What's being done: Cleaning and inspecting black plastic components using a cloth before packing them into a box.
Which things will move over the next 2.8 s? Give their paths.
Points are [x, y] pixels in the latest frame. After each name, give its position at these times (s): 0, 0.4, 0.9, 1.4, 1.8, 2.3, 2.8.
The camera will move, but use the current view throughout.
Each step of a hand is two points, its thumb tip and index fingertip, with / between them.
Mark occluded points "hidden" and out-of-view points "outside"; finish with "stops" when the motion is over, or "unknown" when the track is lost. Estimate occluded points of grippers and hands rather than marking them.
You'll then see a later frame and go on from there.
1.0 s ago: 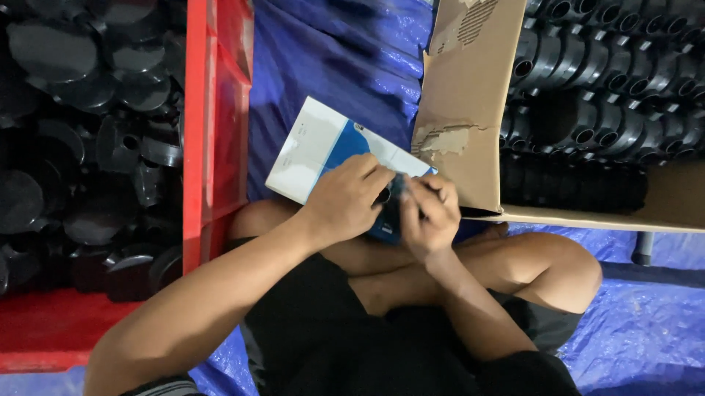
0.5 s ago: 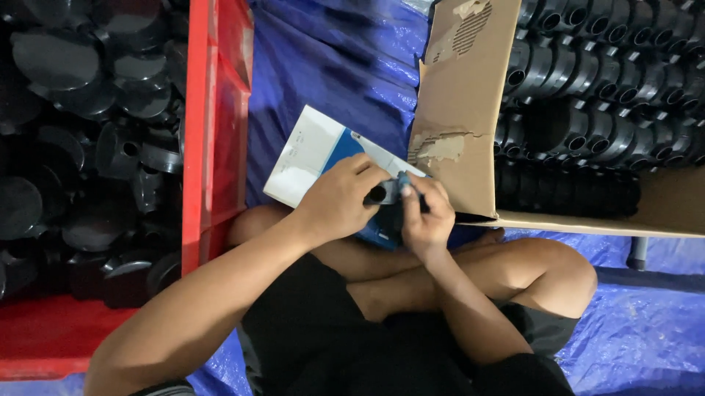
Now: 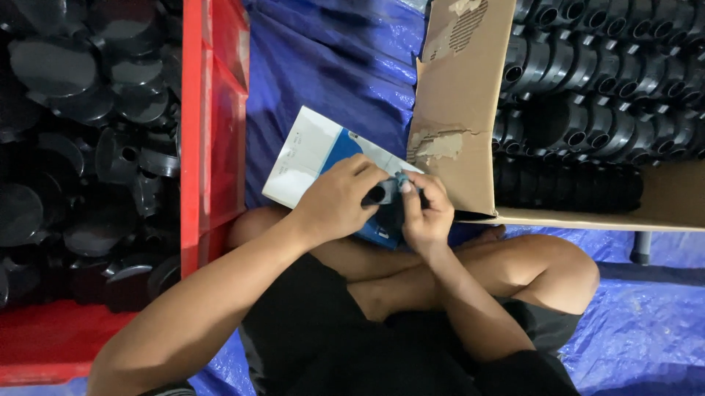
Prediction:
small blue-grey cleaning tool: [404, 180] [404, 178] [396, 187] [399, 183] [402, 187] [398, 197] [395, 187]
left hand: [375, 201]/[385, 180] [376, 201]/[385, 174] [371, 187]/[382, 160] [376, 192]/[388, 160] stops
right hand: [406, 184]/[406, 174] [408, 179]/[406, 168] [396, 199]/[394, 185] [403, 187]/[406, 171] [403, 186]/[402, 174] [391, 196]/[394, 178] [400, 192]/[398, 179]

